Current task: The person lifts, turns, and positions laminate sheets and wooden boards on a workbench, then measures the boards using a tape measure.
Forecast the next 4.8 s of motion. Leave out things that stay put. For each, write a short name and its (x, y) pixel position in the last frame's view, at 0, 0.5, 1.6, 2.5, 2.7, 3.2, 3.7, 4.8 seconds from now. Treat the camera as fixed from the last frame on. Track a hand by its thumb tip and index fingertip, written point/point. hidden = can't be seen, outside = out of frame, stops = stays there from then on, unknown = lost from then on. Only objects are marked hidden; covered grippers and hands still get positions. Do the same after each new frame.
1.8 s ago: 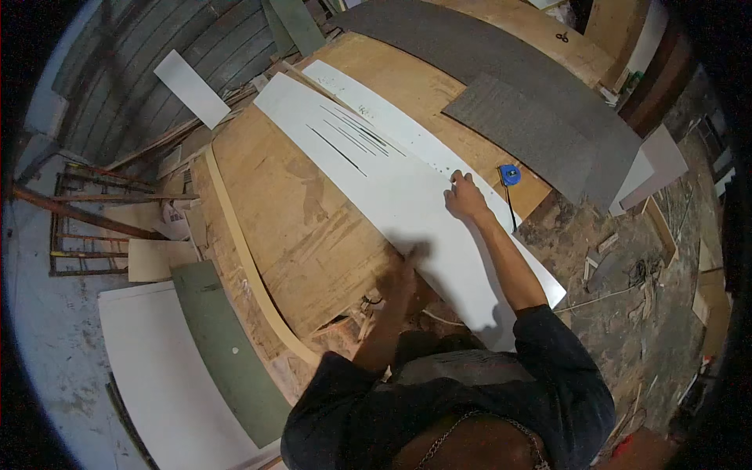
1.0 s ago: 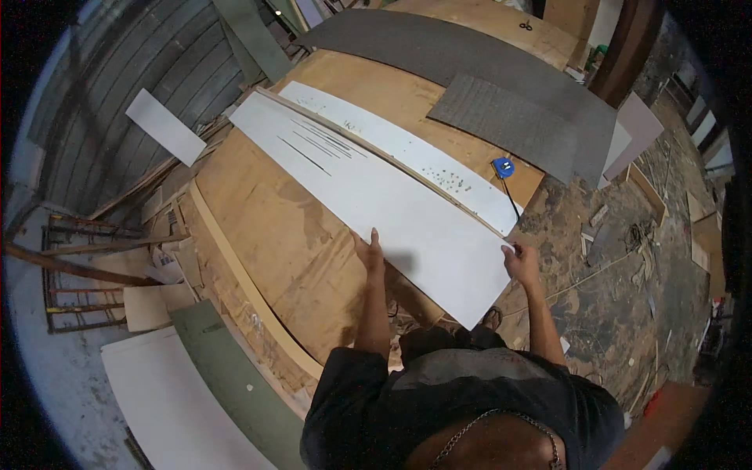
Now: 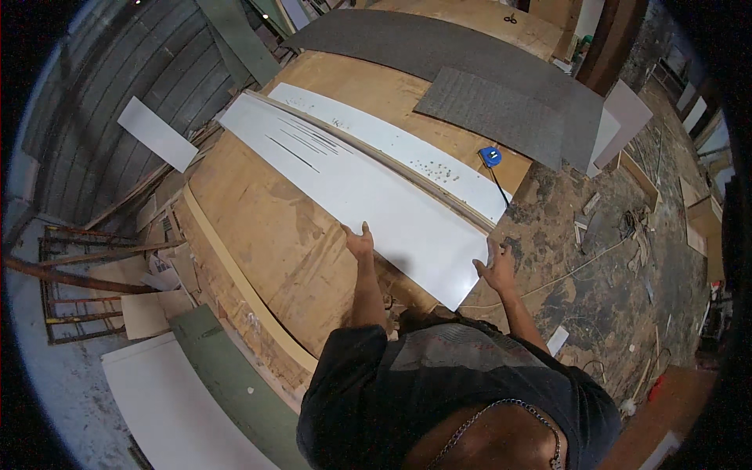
long plywood board with one white face: (358, 188) (365, 194) (372, 192) (376, 190) (377, 191) (383, 195) (383, 194) (370, 182)
left hand: (371, 220)/(342, 221) (379, 229)/(350, 228) (364, 220)/(347, 214) (377, 230)/(357, 222) (382, 231)/(360, 223) (390, 237)/(367, 231) (371, 227)/(367, 222) (367, 197)/(345, 188)
right hand: (481, 263)/(496, 243) (498, 257)/(504, 248) (517, 236)/(519, 236) (524, 251)/(524, 251) (526, 253)/(527, 254) (532, 260)/(532, 261) (527, 257)/(530, 252) (528, 229)/(525, 225)

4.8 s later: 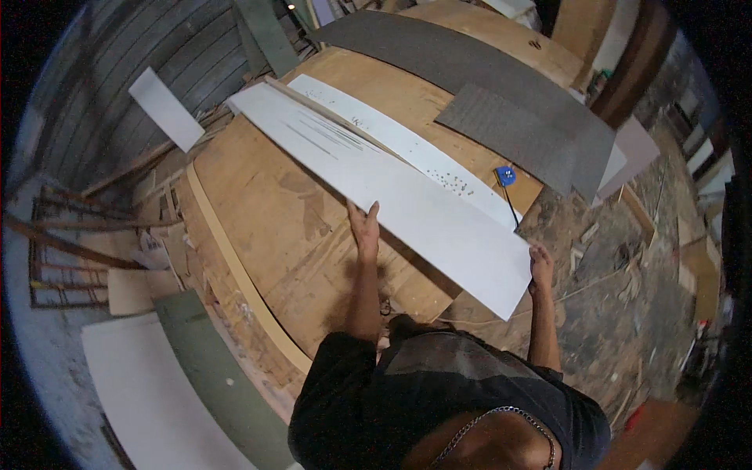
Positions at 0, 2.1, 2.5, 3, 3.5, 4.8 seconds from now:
long plywood board with one white face: (382, 186) (388, 167) (372, 179) (362, 186) (364, 184) (370, 197)
left hand: (377, 201)/(354, 189) (405, 203)/(387, 205) (402, 225)/(384, 225) (403, 238)/(391, 240) (386, 242)/(370, 247) (386, 245)/(368, 225)
right hand: (532, 248)/(528, 245) (524, 251)/(526, 241) (509, 272)/(511, 261) (492, 282)/(493, 285) (493, 288)/(494, 291) (502, 285)/(505, 290)

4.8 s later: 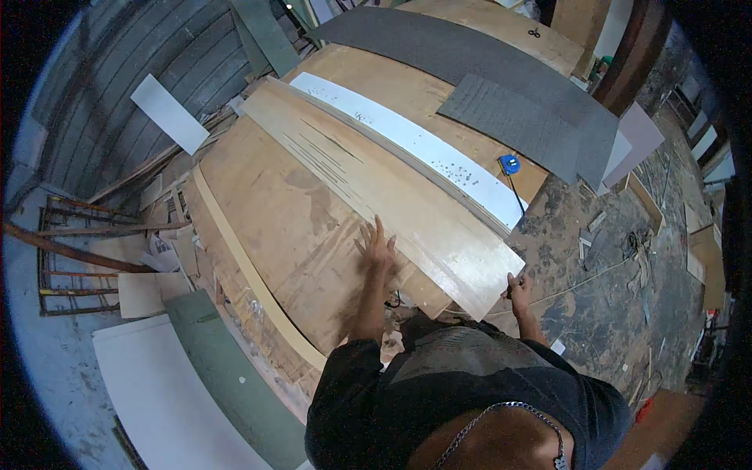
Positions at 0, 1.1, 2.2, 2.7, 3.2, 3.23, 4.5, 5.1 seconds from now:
long plywood board with one white face: (376, 190) (427, 199) (336, 165) stops
short laminate sheet with grey and yellow faces: (512, 122) (512, 122) (484, 93) (421, 159) (438, 233) (440, 233) (445, 260) (445, 257)
left hand: (394, 237)/(375, 217) (431, 248)/(391, 237) (507, 213)/(487, 206) (463, 260)/(445, 252) (461, 307)/(442, 305) (461, 307)/(442, 306) (399, 283)/(409, 275) (402, 301)/(412, 299)
right hand: (510, 274)/(513, 278) (562, 323)/(560, 326) (604, 125)/(597, 114) (555, 207)/(544, 188) (531, 260)/(528, 258) (531, 266)/(527, 266) (511, 307)/(513, 307) (511, 308)/(513, 309)

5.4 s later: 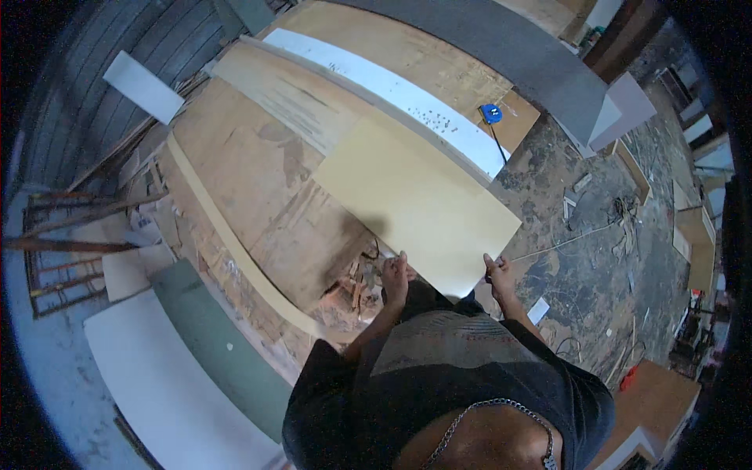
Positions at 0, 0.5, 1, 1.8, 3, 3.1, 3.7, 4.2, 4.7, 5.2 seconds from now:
short laminate sheet with grey and yellow faces: (414, 202) (419, 206) (437, 172) (482, 157) (519, 169) (548, 220) (609, 167) (536, 139) (522, 140) (499, 150)
left hand: (402, 256)/(405, 262) (376, 243)/(381, 235) (342, 218)/(345, 202) (323, 229)/(318, 197) (256, 258)/(302, 158) (302, 254)/(333, 173) (477, 237)/(451, 161) (405, 230)/(392, 180) (389, 227)/(382, 180) (316, 204)/(334, 159)
right hand: (485, 256)/(489, 255) (491, 258)/(502, 243) (524, 282)/(538, 257) (584, 255)/(599, 235) (644, 216)/(649, 201) (663, 192)/(669, 177) unknown

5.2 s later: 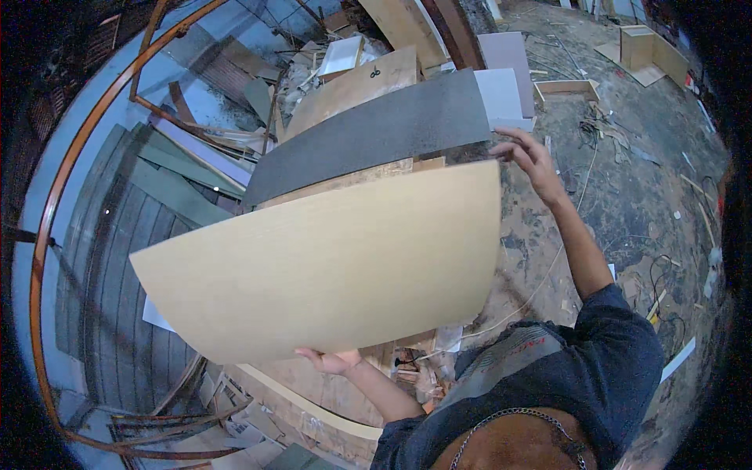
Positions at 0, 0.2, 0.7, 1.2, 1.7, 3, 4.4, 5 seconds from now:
short laminate sheet with grey and yellow faces: (335, 264) (332, 257) (326, 237) (337, 241) (354, 231) (407, 304) (383, 299) (373, 301)
left hand: (296, 350)/(295, 322) (289, 353)/(288, 324) (286, 340)/(284, 312) (312, 323)/(306, 301) (384, 307)/(375, 296) (382, 332)/(375, 339) (364, 325)/(362, 333) (357, 326)/(355, 335)
right hand: (510, 155)/(497, 135) (497, 228)/(479, 194) (461, 185)/(434, 187) (512, 162)/(449, 171) (435, 136)/(422, 132) (488, 300)/(495, 286) (452, 300)/(459, 294) (441, 301)/(449, 290)

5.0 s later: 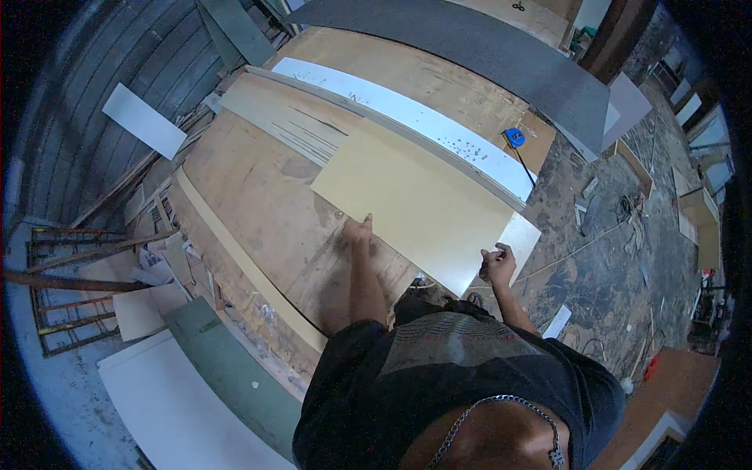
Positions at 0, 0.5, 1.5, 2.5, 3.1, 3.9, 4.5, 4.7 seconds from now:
short laminate sheet with grey and yellow faces: (411, 202) (409, 199) (395, 192) (373, 177) (360, 168) (351, 166) (346, 157) (330, 157)
left hand: (370, 215)/(359, 223) (369, 213)/(361, 220) (357, 205)/(347, 214) (334, 188)/(323, 199) (323, 181)/(311, 195) (336, 189)/(323, 202) (325, 179)/(314, 194) (309, 177)/(297, 192)
right hand: (485, 252)/(496, 246) (484, 248)/(495, 242) (460, 259)/(476, 243) (422, 253)/(440, 234) (406, 243)/(425, 224) (394, 229)/(410, 213) (460, 298)/(459, 302) (433, 301)/(432, 297)

